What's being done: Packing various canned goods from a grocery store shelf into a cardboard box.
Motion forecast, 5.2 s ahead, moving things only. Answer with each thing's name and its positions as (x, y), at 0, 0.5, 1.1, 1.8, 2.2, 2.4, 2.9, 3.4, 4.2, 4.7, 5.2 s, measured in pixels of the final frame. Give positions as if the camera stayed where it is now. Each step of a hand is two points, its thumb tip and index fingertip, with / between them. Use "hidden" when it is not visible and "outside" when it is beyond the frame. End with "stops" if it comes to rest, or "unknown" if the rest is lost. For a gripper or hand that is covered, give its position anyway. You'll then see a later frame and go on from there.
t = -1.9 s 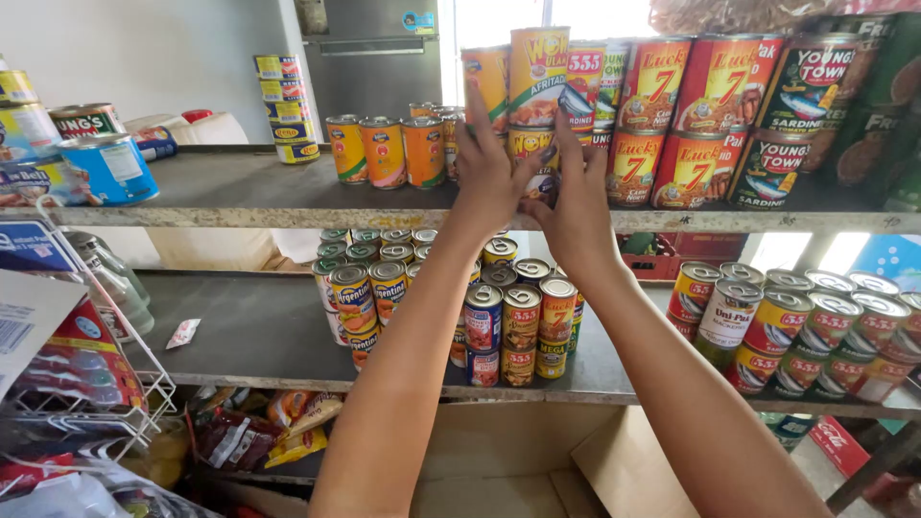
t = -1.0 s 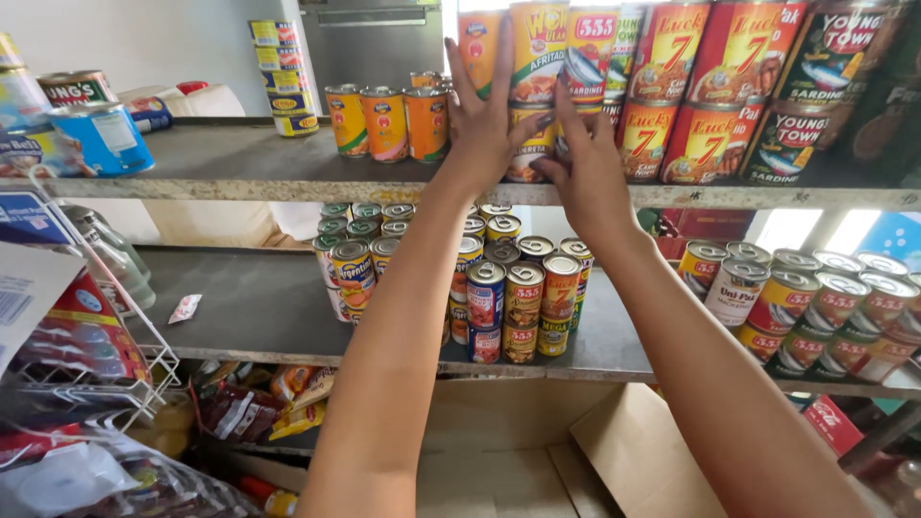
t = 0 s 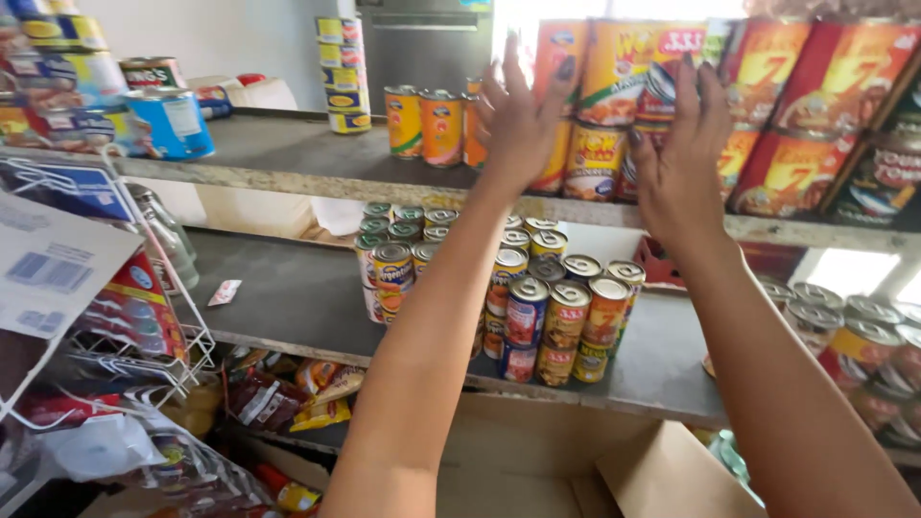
yellow Wow Ulam Afritada can: (475, 132) (484, 119) (647, 156) (690, 288) (710, 305) (712, 317) outside outside outside outside (679, 454)
yellow Wow Ulam Lechon Paksiw can: hidden hidden hidden (509, 123) (504, 111) (499, 109) (618, 352) (702, 486) (692, 474) (721, 460) (725, 345)
left hand: (568, 79)/(508, 35) (505, 131)/(502, 88) (685, 93)/outside (496, 124)/(497, 97) (518, 124)/(496, 78) (523, 106)/(484, 75) (582, 271)/(567, 251) (682, 428)/(643, 349) (704, 471)/(667, 395) (716, 514)/(711, 409) (680, 426)/(666, 351)
right hand: (633, 130)/(686, 66) (625, 130)/(677, 73) (589, 209)/(709, 141) (754, 287)/(666, 269) (769, 315)/(678, 289) (779, 346)/(684, 311) outside/(675, 482) outside outside outside (717, 404)/(641, 399)

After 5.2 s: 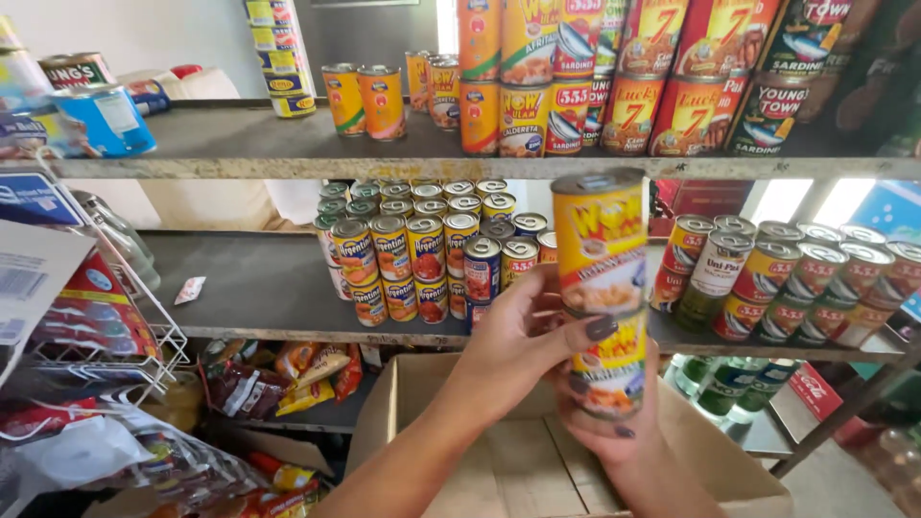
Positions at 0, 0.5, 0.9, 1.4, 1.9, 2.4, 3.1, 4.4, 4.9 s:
yellow Wow Ulam Afritada can: (607, 363) (444, 140) (436, 116) (456, 118) stops
yellow Wow Ulam Lechon Paksiw can: (600, 245) (408, 36) (415, 43) (448, 50) stops
yellow Wow Ulam Caldereta can: (445, 94) hidden hidden hidden hidden (435, 94) (384, 42) (411, 38) (387, 40)
yellow Wow Ulam Caldereta can: (381, 102) (381, 102) (381, 102) (381, 102) (381, 102) (381, 102) (381, 102) (381, 102) (396, 125)
left hand: (592, 328)/(585, 277) (461, 101)/(456, 90) (473, 80)/(445, 97) (464, 122)/(461, 115) (443, 90)/(443, 73) (449, 86)/(426, 44) (393, 22)/outside (419, 93)/outside (415, 76)/outside
right hand: (638, 322)/(576, 325) (589, 158)/(592, 137) (583, 117)/(595, 67) (580, 130)/(612, 80) (594, 122)/(625, 70) (607, 121)/(635, 78) (600, 120)/(633, 82) (592, 116)/(623, 72) (591, 119)/(623, 72)

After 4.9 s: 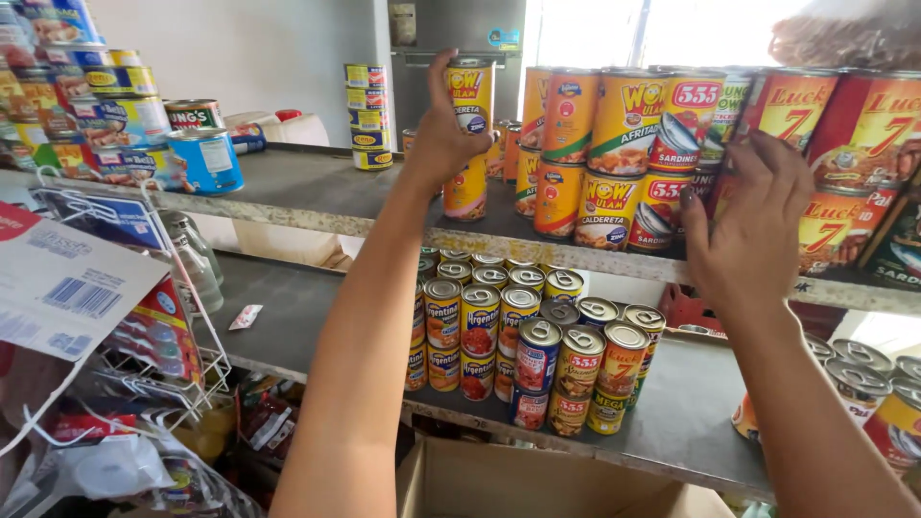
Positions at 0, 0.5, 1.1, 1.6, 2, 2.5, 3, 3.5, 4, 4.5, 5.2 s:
yellow Wow Ulam Caldereta can: (469, 101) (473, 104) (472, 116) (485, 113) (489, 111) (489, 110) (494, 111) (518, 113) (522, 118) (492, 100) (518, 107)
yellow Wow Ulam Caldereta can: (465, 184) (472, 184) (471, 191) (481, 190) (487, 188) (487, 188) (492, 188) (516, 190) (525, 196) (494, 173) (513, 175)
left hand: (492, 135)/(449, 52) (502, 132)/(454, 55) (507, 172)/(453, 97) (498, 128)/(496, 123) (499, 128)/(491, 133) (511, 137)/(479, 126) (515, 168)/(463, 147) (532, 174)/(496, 153) (540, 161)/(511, 150) (514, 135)/(483, 130) (508, 107)/(521, 123)
right hand: (689, 201)/(737, 155) (693, 203)/(740, 156) (689, 198)/(735, 155) (691, 203)/(736, 158) (700, 208)/(740, 162) (702, 211)/(737, 162) (697, 206)/(736, 157) (699, 211)/(731, 165) (704, 215)/(731, 173) (702, 217)/(730, 174) (698, 223)/(728, 183)

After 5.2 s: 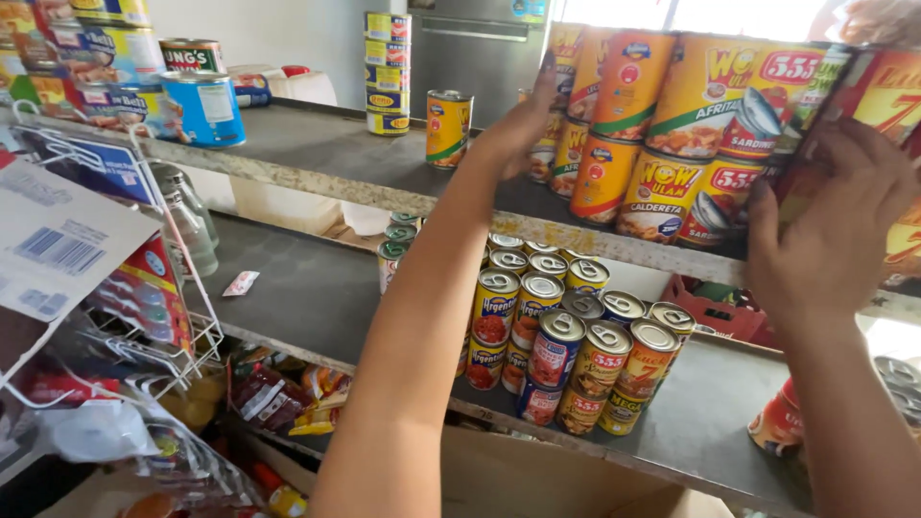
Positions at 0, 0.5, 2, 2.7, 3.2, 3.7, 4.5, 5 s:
yellow-orange Wow Ulam can: hidden hidden hidden (526, 101) (531, 107) (529, 105) (497, 154) (505, 168)
yellow-orange Wow Ulam can: hidden hidden hidden (487, 137) (487, 137) (484, 108) (476, 40) (524, 84)
left hand: (548, 67)/(557, 89) (531, 95)/(525, 79) (550, 93)/(536, 49) (485, 9)/outside (452, 120)/(461, 88) (536, 128)/(535, 84) outside (568, 36)/outside
right hand: (767, 212)/(815, 167) (779, 213)/(832, 165) (593, 106)/(580, 72) (509, 154)/(573, 43) (511, 152)/(556, 63) (503, 153)/(554, 61) (493, 183)/(513, 98) (489, 177)/(545, 100)

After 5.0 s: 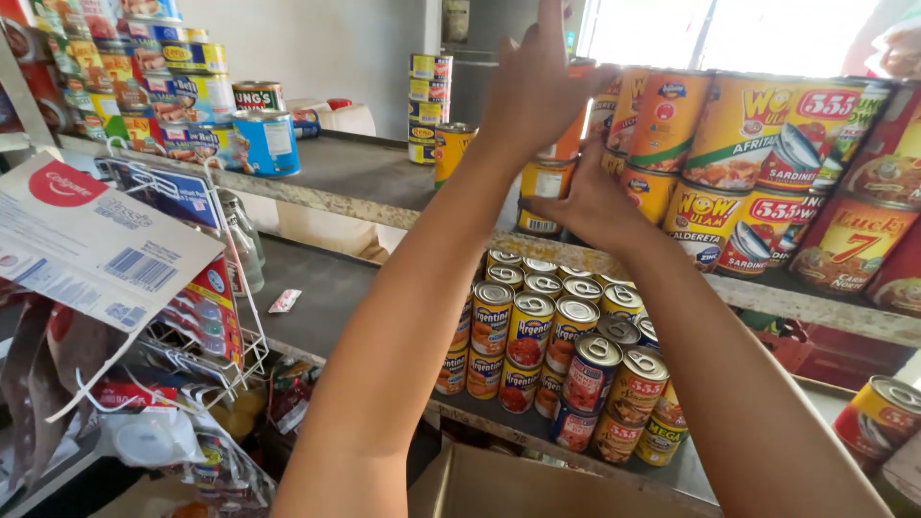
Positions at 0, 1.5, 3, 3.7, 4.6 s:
yellow-orange Wow Ulam can with green stripe: (452, 154) (452, 154) (452, 154) hidden (511, 180)
yellow-orange Wow Ulam can: (545, 196) (552, 190) (545, 176) (564, 161) (564, 161)
yellow-orange Wow Ulam can: (567, 115) (568, 105) (554, 102) (578, 108) (578, 108)
left hand: (608, 68)/outside (544, 112)/(543, 72) (568, 167)/(524, 149) (490, 119)/(445, 60) (490, 186)/(424, 139)
right hand: (528, 204)/(584, 128) (547, 212)/(572, 153) (572, 192)/(584, 167) (566, 190)/(564, 182) (595, 237)/(602, 189)

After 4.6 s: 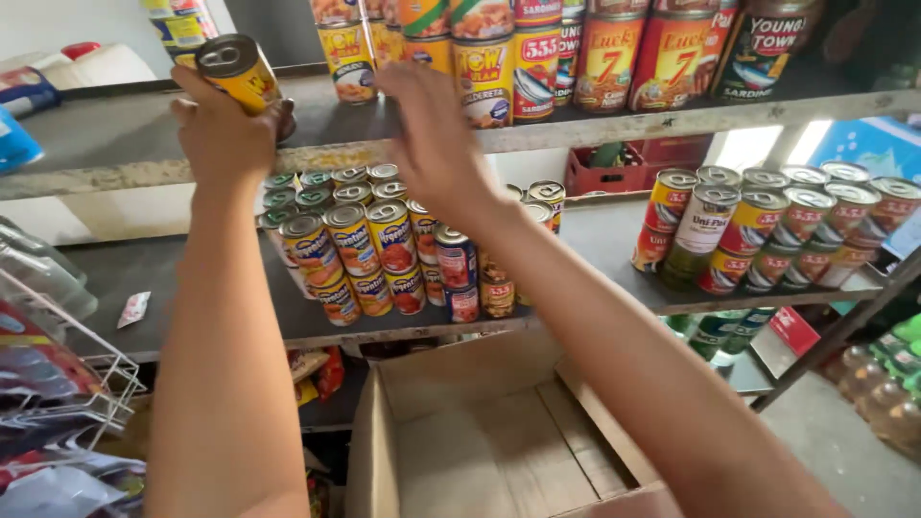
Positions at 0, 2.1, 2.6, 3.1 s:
open cardboard box: (504, 446) (504, 446) (504, 446) (523, 506)
left hand: (289, 106)/(175, 64) outside (542, 154)/(505, 82) outside
right hand: (399, 133)/(379, 75) (563, 154)/(580, 115) (552, 149)/(568, 109) (592, 283)/(603, 222)

